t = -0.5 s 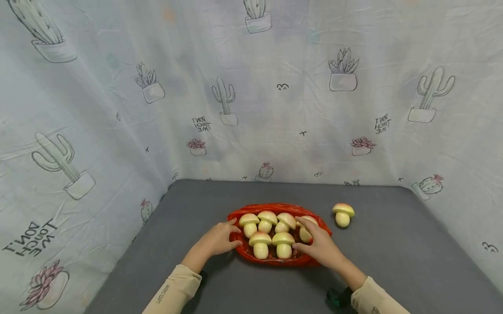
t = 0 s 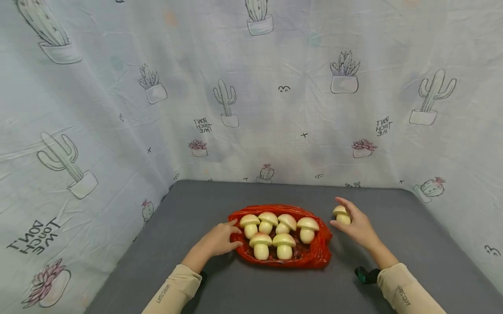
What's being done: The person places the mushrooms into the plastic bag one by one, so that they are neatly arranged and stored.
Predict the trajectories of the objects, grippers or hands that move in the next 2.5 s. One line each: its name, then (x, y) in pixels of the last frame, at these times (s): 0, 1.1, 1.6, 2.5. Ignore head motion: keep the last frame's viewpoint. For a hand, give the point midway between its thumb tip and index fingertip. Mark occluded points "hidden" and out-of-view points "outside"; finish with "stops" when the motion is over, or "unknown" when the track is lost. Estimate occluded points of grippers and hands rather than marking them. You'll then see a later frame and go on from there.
cream toy mushroom with pinkish cap: (343, 215) (339, 212) (330, 215) (304, 242)
right hand: (332, 212) (339, 211) (330, 215) (302, 242)

